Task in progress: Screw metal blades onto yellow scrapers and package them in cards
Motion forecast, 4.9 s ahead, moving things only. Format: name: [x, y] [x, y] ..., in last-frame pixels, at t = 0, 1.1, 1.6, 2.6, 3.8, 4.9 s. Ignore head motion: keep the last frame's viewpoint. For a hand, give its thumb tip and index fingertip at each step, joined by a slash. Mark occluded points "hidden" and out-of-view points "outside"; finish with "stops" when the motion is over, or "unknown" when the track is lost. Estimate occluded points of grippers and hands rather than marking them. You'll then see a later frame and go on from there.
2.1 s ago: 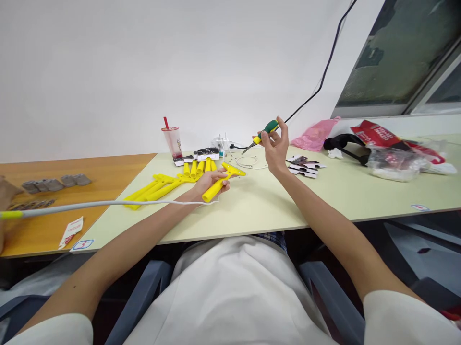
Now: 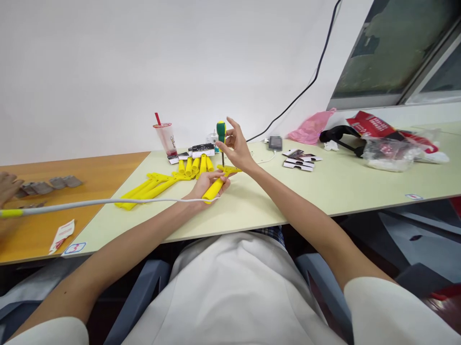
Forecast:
right hand: [215, 142]/[225, 115] [219, 142]/[225, 113] [219, 141]/[222, 116] [219, 143]/[225, 116] [213, 147]/[216, 126] [215, 145]/[223, 126]

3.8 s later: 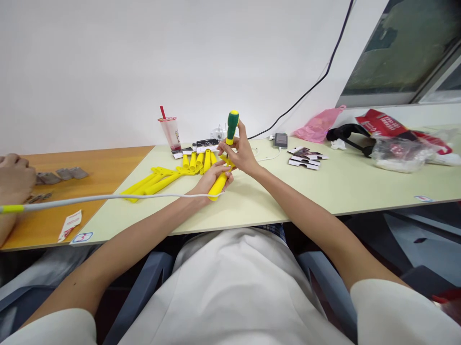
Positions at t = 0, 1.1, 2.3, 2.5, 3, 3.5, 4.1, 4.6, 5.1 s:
right hand: [219, 142]/[223, 121] [221, 139]/[230, 120] [228, 138]/[233, 110] [227, 140]/[232, 111] [227, 138]/[231, 111] [228, 137]/[231, 110] [230, 135]/[229, 113] [227, 137]/[227, 118] [222, 140]/[225, 133]

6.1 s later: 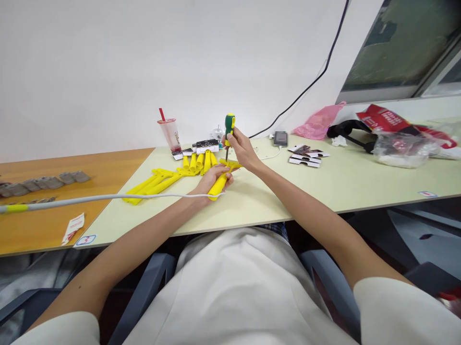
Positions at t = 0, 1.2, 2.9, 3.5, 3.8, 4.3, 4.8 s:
green and yellow screwdriver: [228, 137] [227, 137] hidden [242, 138] stops
right hand: [227, 132]/[225, 139] [220, 140]/[229, 136] unknown

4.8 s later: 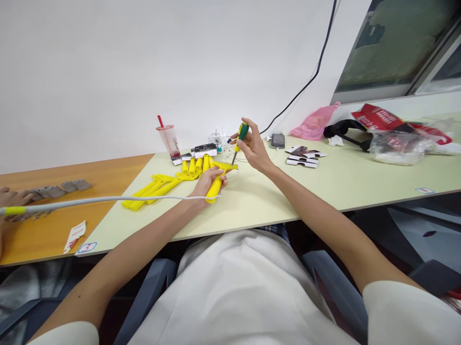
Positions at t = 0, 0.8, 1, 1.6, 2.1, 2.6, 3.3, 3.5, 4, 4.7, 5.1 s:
right hand: [238, 143]/[242, 115] [233, 149]/[241, 114] [232, 149]/[239, 114] [236, 145]/[240, 115] [236, 145]/[241, 116] [235, 145]/[239, 117] [234, 148]/[240, 116] [234, 145]/[237, 118] [233, 147]/[237, 119] [233, 146]/[238, 119] [233, 146]/[235, 121]

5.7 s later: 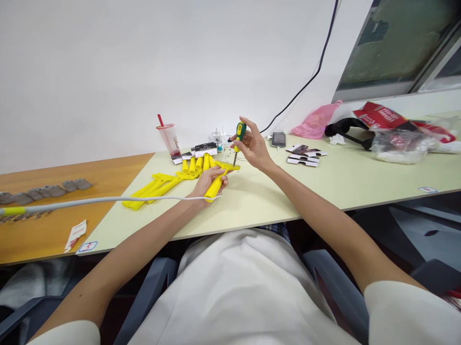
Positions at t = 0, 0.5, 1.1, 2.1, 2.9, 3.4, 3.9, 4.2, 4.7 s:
green and yellow screwdriver: [238, 143] [238, 143] [240, 143] [243, 143] [244, 145] stops
right hand: [235, 141]/[236, 116] [238, 140]/[237, 118] [235, 138]/[241, 134] [238, 134]/[251, 136] [232, 138]/[250, 140] [232, 137]/[253, 142] [233, 135]/[249, 140] [239, 131]/[251, 132] [256, 116]/[248, 129]

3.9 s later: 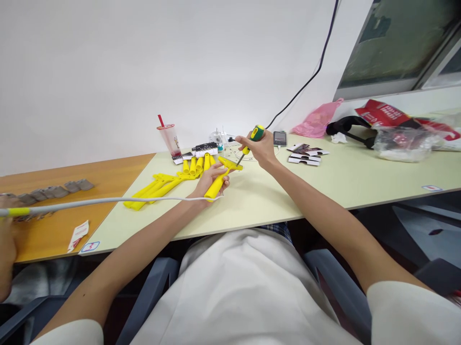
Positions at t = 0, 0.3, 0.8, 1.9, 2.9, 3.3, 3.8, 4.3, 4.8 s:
yellow scraper with metal blade: [220, 179] [221, 179] [220, 178] [220, 179] [220, 177] [218, 176] [218, 175] [217, 172] [217, 162]
left hand: [229, 170]/[223, 162] [230, 171]/[225, 163] [229, 169]/[223, 162] [228, 170]/[221, 166] [228, 168]/[220, 162] [226, 165]/[219, 159] [226, 164]/[221, 157] [225, 164]/[218, 153] [222, 158]/[217, 140]
right hand: [234, 135]/[250, 140] [240, 130]/[251, 131] [257, 115]/[249, 128] [250, 122]/[248, 132] [256, 119]/[249, 128] [258, 118]/[252, 119] [249, 128]/[248, 127] [258, 119]/[256, 117] [257, 118]/[259, 126]

